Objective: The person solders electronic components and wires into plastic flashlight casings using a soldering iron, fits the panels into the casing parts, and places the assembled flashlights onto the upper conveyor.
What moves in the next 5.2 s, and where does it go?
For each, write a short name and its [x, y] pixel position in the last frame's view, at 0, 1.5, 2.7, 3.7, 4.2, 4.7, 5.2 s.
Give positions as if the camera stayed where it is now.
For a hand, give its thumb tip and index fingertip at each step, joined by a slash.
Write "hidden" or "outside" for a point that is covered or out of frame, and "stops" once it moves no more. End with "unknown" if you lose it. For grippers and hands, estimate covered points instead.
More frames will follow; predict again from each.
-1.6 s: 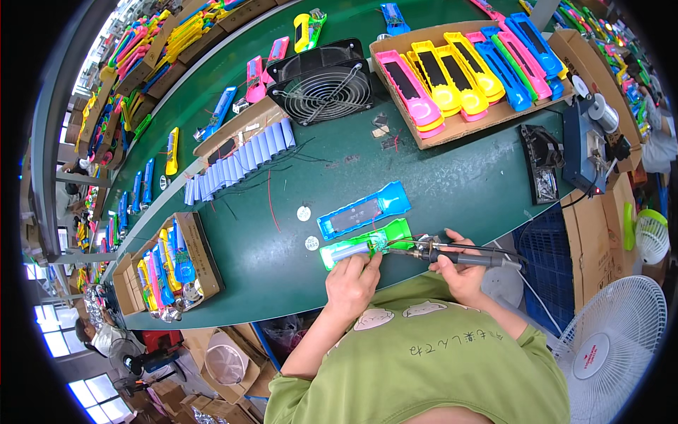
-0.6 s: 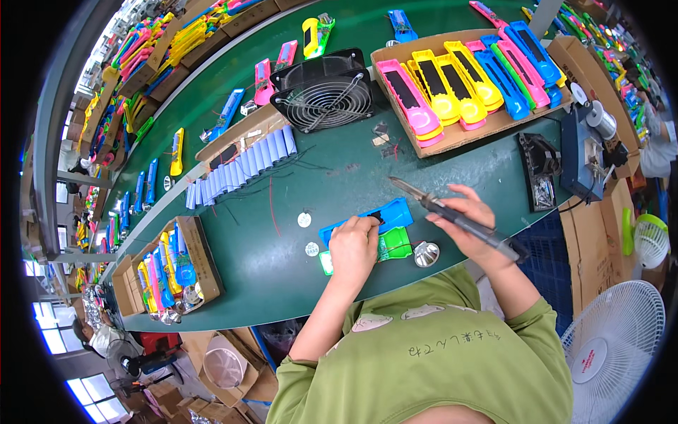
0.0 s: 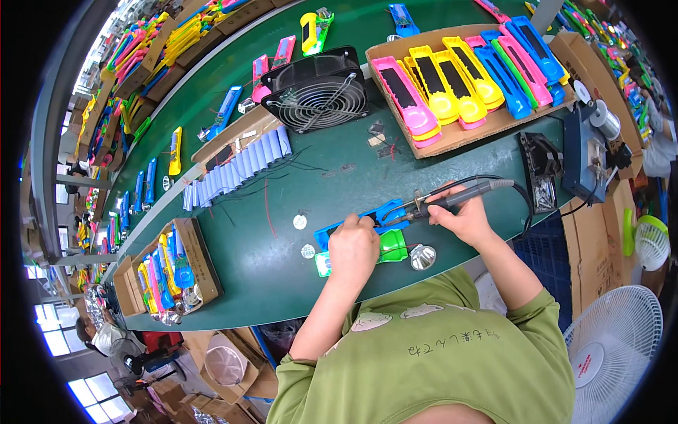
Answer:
soldering iron: [445, 202] [441, 92] [514, 216] [448, 203] [443, 201] [441, 201] [528, 207]
pink cover with solar panel: [404, 95] [404, 95] [457, 210] [465, 213] stops
left hand: [368, 229]/[369, 227] [372, 228]/[371, 227] [346, 278]/[328, 222] [371, 226]/[372, 225] [369, 227]/[370, 227] stops
right hand: [429, 211]/[429, 202] [442, 101]/[442, 80] [511, 211]/[518, 198] [431, 211]/[433, 201] [424, 210]/[426, 202] [423, 208]/[426, 202] [521, 205]/[523, 197]

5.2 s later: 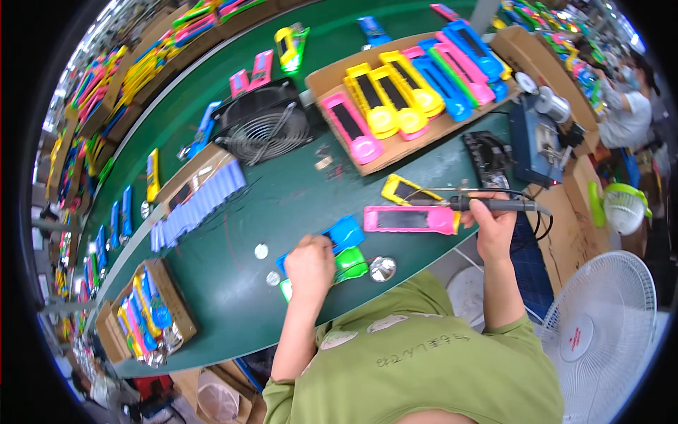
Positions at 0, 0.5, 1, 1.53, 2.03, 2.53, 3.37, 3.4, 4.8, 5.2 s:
soldering iron: [482, 204] [525, 216] [373, 235] [364, 235] [377, 234] [425, 235] [429, 229] [433, 221] [460, 237] [475, 241]
green flashlight body with circuit board: [339, 268] [339, 268] [339, 268] [339, 268] [339, 268] [339, 268] [321, 257] [315, 250] [256, 45] [256, 45]
blue cover with solar panel: [328, 240] [332, 237] [330, 239] [329, 241] [318, 244] [318, 244] [312, 231] [305, 224] [245, 47] [245, 47]
pink cover with solar panel: [409, 219] [409, 219] [409, 219] [409, 219] [409, 219] [401, 220] [393, 213] [394, 210] [392, 217] [392, 217]
pink flashlight body with circuit board: [239, 83] [239, 83] [239, 83] [239, 83] [239, 83] [239, 83] [239, 83] [239, 83] [185, 137] [319, 274]
left hand: [325, 245]/[326, 247] [328, 243]/[328, 244] [329, 244]/[328, 244] [336, 249]/[327, 247] [220, 270]/[210, 250] [264, 262]/[253, 231] [306, 281]/[273, 269] [297, 274]/[261, 260] [164, 178]/[149, 141] [313, 296]/[300, 266]
right hand: [475, 202]/[475, 195] [532, 221]/[529, 219] [378, 243]/[368, 220] [369, 242]/[354, 221] [378, 241]/[370, 220] [423, 240]/[423, 227] [422, 231]/[425, 217] [427, 231]/[432, 218] [452, 234]/[457, 226] [456, 232]/[467, 226]

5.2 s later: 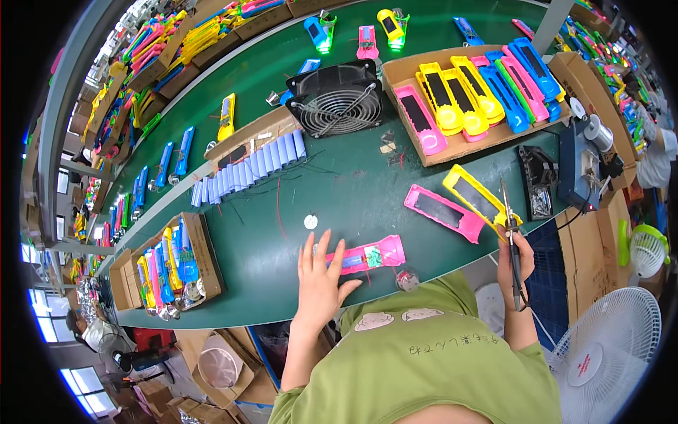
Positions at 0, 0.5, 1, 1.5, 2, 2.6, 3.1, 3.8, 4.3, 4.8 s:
soldering iron: [513, 249] [429, 248] [427, 262] [433, 232] [426, 234] [446, 256] [434, 245] [416, 246] [451, 228] [439, 230]
yellow cover with solar panel: [479, 198] [390, 224] [375, 242] [375, 246] [375, 247] [384, 245] [382, 241] [364, 242] stops
pink flashlight body with circuit board: [366, 257] [360, 265] [369, 270] stops
left hand: [350, 280]/[345, 247] [376, 270]/[381, 262] [341, 247]/[343, 247] [348, 251]/[349, 252] [349, 251]/[350, 252] [346, 249]/[345, 250] [348, 248]/[348, 245] [375, 250]/[375, 248] [368, 245]/[370, 245] [368, 246]/[368, 245]
right hand: [495, 238]/[508, 234] [430, 252]/[421, 237] [421, 260]/[415, 251] [414, 237]/[414, 231] [406, 241]/[406, 234] [421, 258]/[422, 244] [419, 251]/[420, 228] [408, 256]/[405, 231] [437, 235]/[437, 226] [425, 237]/[425, 228]

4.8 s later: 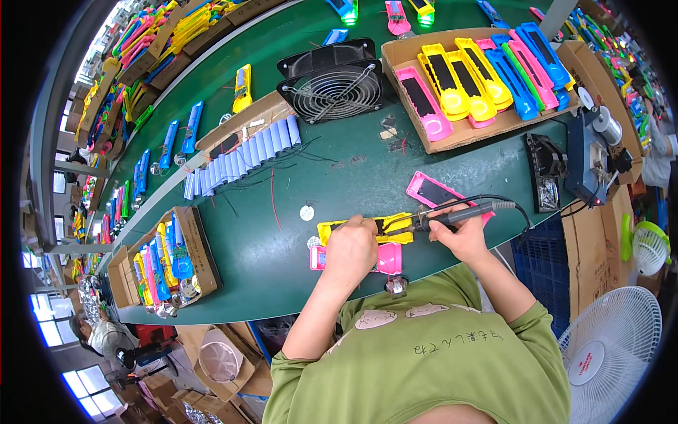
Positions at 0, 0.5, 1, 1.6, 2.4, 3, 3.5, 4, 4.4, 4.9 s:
soldering iron: [445, 218] [458, 243] [401, 240] [438, 239] [453, 258] [461, 257] [455, 259] [454, 261] [455, 267] [452, 267]
yellow cover with solar panel: [371, 228] [371, 229] [368, 226] [369, 209] stops
pink flashlight body with circuit board: [375, 259] [375, 259] [375, 259] [371, 243] stops
left hand: [370, 234]/[370, 233] [368, 234]/[370, 233] [369, 237]/[370, 231] [381, 256]/[382, 249] [372, 254]/[370, 252] [373, 252]/[370, 251] [374, 251]/[371, 246] [327, 273]/[324, 262] [373, 256]/[376, 252] [374, 258]/[380, 250]
right hand: [430, 226]/[430, 216] [435, 248]/[439, 234] [394, 274]/[398, 231] [419, 258]/[425, 224] [433, 262]/[441, 248] [443, 257]/[449, 243] [438, 262]/[444, 248] [437, 263]/[444, 251] stops

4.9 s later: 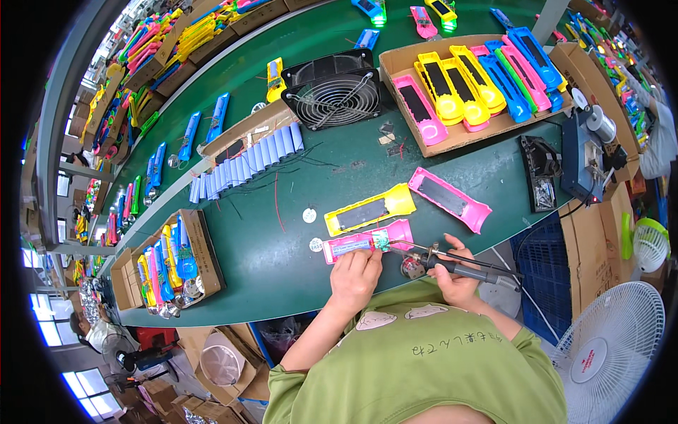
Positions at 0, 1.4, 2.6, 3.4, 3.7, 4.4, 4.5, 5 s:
soldering iron: [450, 267] [456, 222] [427, 210] [442, 213] [448, 216] [433, 247] [431, 239] [428, 223]
pink cover with solar panel: [449, 198] [443, 193] [403, 185] [408, 183] [410, 185] [386, 228] [385, 229] [380, 230]
yellow cover with solar panel: [369, 210] [366, 212] [263, 59] stops
pink flashlight body with circuit board: [368, 242] [369, 242] [279, 58] stops
yellow flashlight body with circuit board: [275, 79] [275, 79] [298, 83] [367, 252] [363, 251] [369, 259] stops
left hand: [374, 259]/[380, 251] [326, 221]/[330, 201] [298, 71]/[301, 64] [362, 269]/[360, 230] [391, 271]/[396, 258] [348, 234]/[348, 231] [350, 235]/[350, 234] [352, 233]/[353, 233]
right hand: [435, 266]/[442, 255] [461, 228]/[454, 213] [439, 219]/[424, 204] [444, 216]/[437, 198] [448, 217]/[441, 198] [421, 251]/[422, 236] [414, 246]/[417, 232] [411, 231]/[411, 223]

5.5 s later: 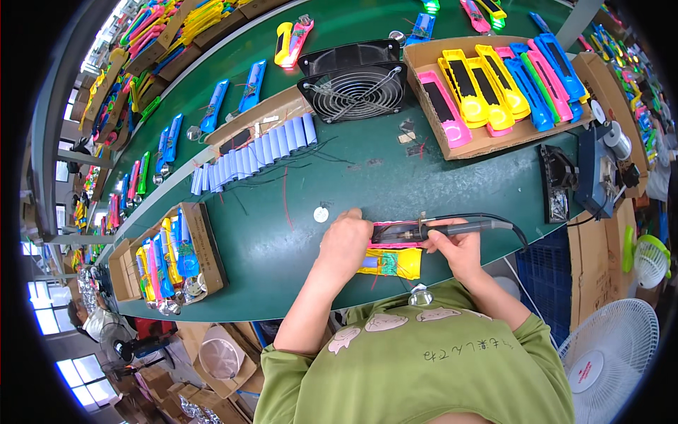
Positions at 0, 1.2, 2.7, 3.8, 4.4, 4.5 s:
soldering iron: [447, 229] [460, 236] [465, 224] [435, 233] [469, 257] [472, 268]
pink cover with solar panel: [396, 233] [408, 232] [389, 230] [389, 209] stops
yellow flashlight body with circuit board: [382, 262] [382, 262] [382, 262] [395, 244] [391, 234] [389, 235]
left hand: [363, 234]/[363, 235] [390, 274]/[401, 263] [387, 235]/[388, 234] [372, 249]/[380, 237] [398, 246]/[398, 243] [396, 249]/[394, 247]
right hand: [429, 235]/[428, 224] [442, 248]/[452, 218] [449, 232]/[450, 223] [423, 258]/[427, 212] [445, 261]/[459, 240] [451, 269]/[462, 254]

